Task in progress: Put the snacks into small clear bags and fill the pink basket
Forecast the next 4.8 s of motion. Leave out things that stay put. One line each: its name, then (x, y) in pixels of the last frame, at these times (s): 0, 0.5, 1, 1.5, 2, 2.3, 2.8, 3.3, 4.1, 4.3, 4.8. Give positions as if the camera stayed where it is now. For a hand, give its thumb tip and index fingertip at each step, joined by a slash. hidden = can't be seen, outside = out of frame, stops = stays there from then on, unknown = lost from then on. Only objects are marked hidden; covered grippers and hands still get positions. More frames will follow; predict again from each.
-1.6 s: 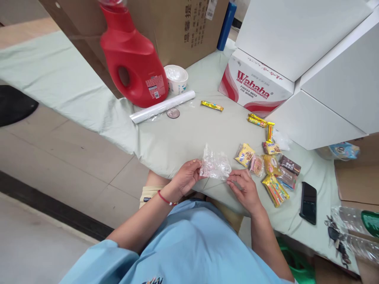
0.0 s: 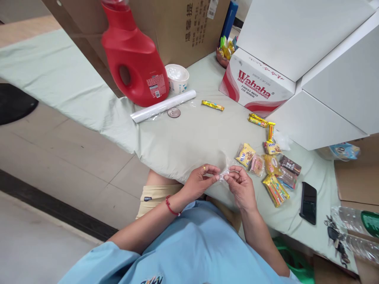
clear plastic wrap sheet: (224, 167) (221, 167) (217, 177) (215, 168) (214, 167) (211, 168) (189, 155) (196, 153) (201, 154) (205, 151) (216, 152)
left hand: (222, 177)/(220, 173) (222, 174)/(219, 178) (203, 156)/(197, 159) (182, 146)/(180, 149) (184, 145)/(184, 148) (191, 144)/(189, 147) (189, 163)/(207, 155) (170, 168)/(179, 172) (168, 164)/(165, 168) (169, 148)/(173, 152) (198, 150)/(202, 141)
right hand: (225, 175)/(229, 170) (221, 178)/(223, 174) (236, 170)/(236, 174) (244, 169)/(244, 171) (213, 181)/(212, 175) (234, 156)/(235, 160) (219, 152)/(223, 156) (236, 155)/(239, 159) unknown

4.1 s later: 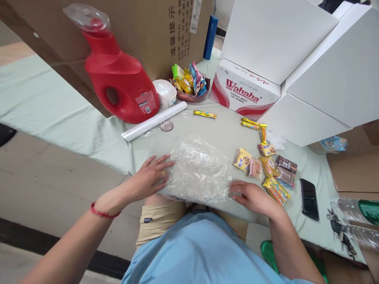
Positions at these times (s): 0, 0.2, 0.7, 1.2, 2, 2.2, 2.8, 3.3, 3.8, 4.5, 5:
clear plastic wrap sheet: (198, 168) (202, 169) (213, 165) (208, 162) stops
bunch of yellow snack bars: (253, 125) (253, 125) (253, 125) (254, 125) (244, 120) (242, 120) (220, 135) (207, 153) (202, 153) stops
left hand: (166, 181)/(162, 185) (165, 165)/(169, 168) (195, 162)/(198, 151) (194, 159)/(196, 147) unknown

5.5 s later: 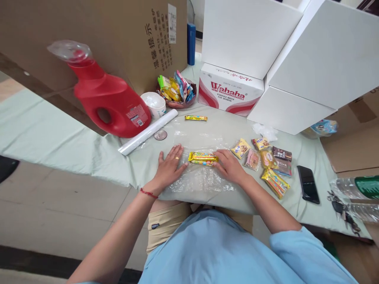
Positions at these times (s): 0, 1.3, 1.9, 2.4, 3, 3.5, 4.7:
clear plastic wrap sheet: (200, 170) (195, 159) (188, 156) (205, 154) (197, 158) (193, 159) (196, 160)
bunch of yellow snack bars: (203, 159) (203, 159) (196, 159) (205, 162) (195, 160) stops
left hand: (186, 163)/(185, 148) (178, 152)/(171, 158) (199, 171)/(205, 159) (200, 171)/(207, 156) (200, 171)/(205, 162) (181, 162)/(176, 152) (180, 159)/(179, 159)
right hand: (213, 165)/(210, 154) (213, 152)/(209, 151) (203, 160)/(199, 160) (204, 141)/(205, 135) (206, 163)/(197, 162) (207, 164)/(196, 162) (203, 165)/(193, 164)

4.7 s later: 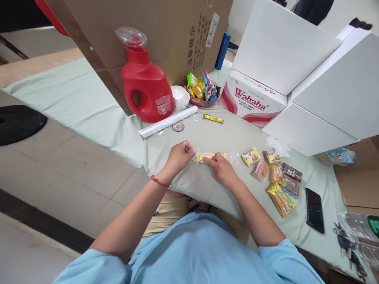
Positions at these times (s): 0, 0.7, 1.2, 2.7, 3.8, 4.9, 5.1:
clear plastic wrap sheet: (207, 157) (215, 157) (211, 157) (215, 153) hidden hidden hidden
bunch of yellow snack bars: (207, 158) (212, 157) (210, 157) (215, 153) (253, 183) (262, 178) (262, 178)
wrapped bundle of yellow snack bars: (281, 199) (281, 199) (281, 199) (281, 199) (281, 199) (279, 186) (284, 195)
left hand: (193, 152)/(192, 152) (210, 168)/(213, 155) (211, 168)/(215, 156) (198, 165)/(198, 158) (250, 188)/(258, 180) (262, 174)/(264, 163) (244, 155)/(246, 146)
right hand: (212, 164)/(203, 160) (228, 157)/(231, 153) (223, 151)/(224, 154) (217, 161)/(213, 150) (257, 179)/(251, 172) (273, 192)/(279, 182) (277, 205)/(285, 193)

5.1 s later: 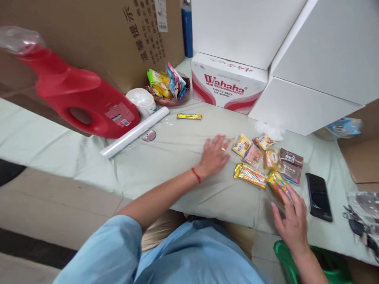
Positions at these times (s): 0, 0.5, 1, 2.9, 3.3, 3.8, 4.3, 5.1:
single yellow snack bar: (189, 117) (213, 111) (249, 131) stops
pink plastic basket: (171, 96) (171, 96) (171, 96) (191, 152) (186, 176) (188, 168) stops
pile of assorted colorful snack packets: (167, 84) (167, 84) (167, 83) (207, 120) stops
white paper cup: (142, 103) (142, 103) (142, 103) (142, 103) (142, 103) (149, 100) (198, 150) (196, 168)
crumpled clear plastic wad: (140, 98) (140, 98) (140, 98) (140, 98) (140, 98) (147, 96) (197, 150) (195, 166)
left hand: (228, 152)/(230, 140) (206, 116)/(205, 114) (198, 106)/(190, 103) (150, 164)/(151, 167) (178, 220)/(184, 201) (162, 105)/(158, 106) (189, 170)/(195, 171) (188, 191)/(200, 185)
right hand: (273, 202)/(280, 187) (280, 213)/(284, 202) (281, 214)/(286, 205) (285, 215)/(282, 209) (285, 215)/(283, 210) (285, 215)/(282, 210) (293, 204)/(297, 191) (202, 174)/(198, 161)

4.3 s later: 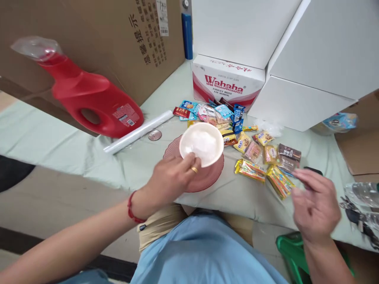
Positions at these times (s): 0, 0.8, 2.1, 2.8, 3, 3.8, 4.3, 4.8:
bunch of yellow snack bars: (250, 170) (250, 170) (250, 170) (247, 168) (264, 165) (191, 154) (197, 152) (198, 151)
white paper cup: (201, 145) (198, 164) (241, 224) (237, 207) (240, 196) (243, 194) stops
crumpled clear plastic wad: (201, 145) (197, 162) (258, 122) (255, 119) stops
left hand: (194, 163)/(199, 164) (192, 185)/(203, 179) (219, 237)/(224, 244) (222, 221)/(225, 222) (226, 215)/(230, 214) (195, 214)/(206, 208) (197, 162)/(196, 151) (195, 165)/(195, 151)
right hand: (289, 192)/(293, 179) (205, 169)/(200, 158) (265, 134)/(266, 133) (246, 175)/(251, 160) (258, 174)/(263, 157) (191, 160)/(193, 147) (204, 159)/(197, 148) (274, 188)/(285, 174)

